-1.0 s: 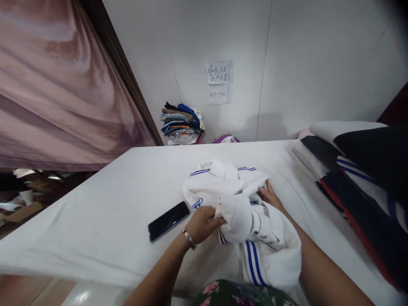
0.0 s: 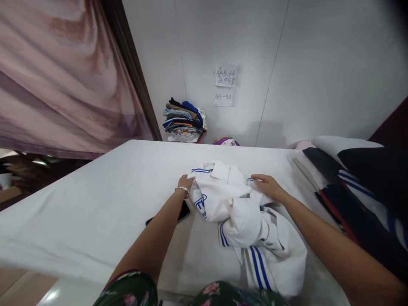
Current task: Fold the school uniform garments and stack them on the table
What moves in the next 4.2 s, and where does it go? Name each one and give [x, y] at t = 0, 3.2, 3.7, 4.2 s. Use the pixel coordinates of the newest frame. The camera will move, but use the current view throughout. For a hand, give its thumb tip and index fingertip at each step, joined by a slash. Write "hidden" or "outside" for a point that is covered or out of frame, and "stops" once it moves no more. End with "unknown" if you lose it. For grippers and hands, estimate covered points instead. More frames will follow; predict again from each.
white school jacket with denim panel and blue stripes: [244, 217] [241, 210] stops
right hand: [254, 181]/[250, 177] [285, 189]/[281, 187] [305, 173]/[305, 169] [293, 202]/[289, 194]

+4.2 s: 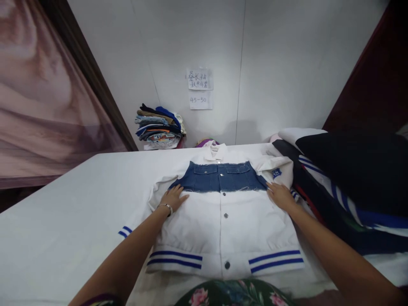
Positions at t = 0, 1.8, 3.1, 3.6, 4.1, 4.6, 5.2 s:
left hand: [187, 196]/[183, 188] [160, 246]/[157, 233] [220, 188]/[219, 183] stops
right hand: [269, 190]/[266, 184] [288, 243]/[283, 224] [221, 157]/[223, 152] [227, 155]/[227, 154] [223, 148]/[227, 147] [227, 147]/[227, 149] [229, 150]/[226, 152]

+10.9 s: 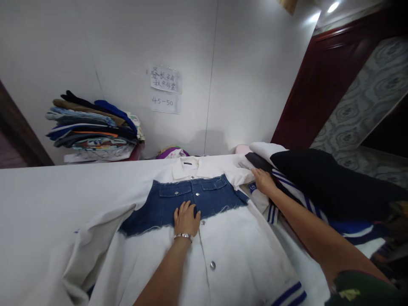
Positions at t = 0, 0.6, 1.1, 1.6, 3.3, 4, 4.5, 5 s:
white school jacket with denim panel and blue stripes: [203, 232] [205, 238] [204, 234] [204, 234] [205, 253] [212, 249] [206, 254] [203, 253]
left hand: [196, 212]/[195, 206] [199, 213]/[197, 207] [199, 212]/[197, 206] [199, 212]/[197, 207] [243, 214]/[247, 229] [208, 125]/[209, 125] [179, 145]/[179, 135] [204, 171]/[207, 167]
right hand: [257, 179]/[251, 169] [243, 174]/[239, 170] [250, 212]/[242, 197] [257, 207]/[256, 202] [248, 243]/[233, 218] [272, 250]/[264, 225] outside/[218, 301] [231, 255]/[222, 243]

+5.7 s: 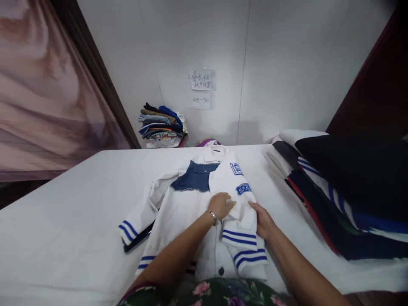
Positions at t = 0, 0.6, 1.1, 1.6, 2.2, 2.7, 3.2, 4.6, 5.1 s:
right hand: [247, 202]/[240, 195] [248, 208]/[242, 196] [247, 211]/[242, 197] [252, 213]/[252, 200] [240, 197]/[239, 177] [224, 174]/[227, 166] [228, 180]/[230, 173] [229, 211]/[228, 200] [228, 210]/[227, 200]

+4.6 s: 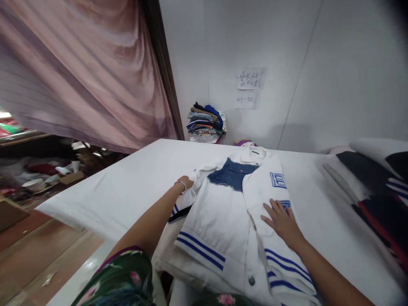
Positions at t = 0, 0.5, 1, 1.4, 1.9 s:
left hand: [195, 180]/[190, 179] [183, 136]/[181, 136] unknown
right hand: [263, 217]/[263, 206] [263, 217]/[262, 205] [278, 205]/[274, 192] [279, 203]/[281, 193] [287, 195]/[284, 186]

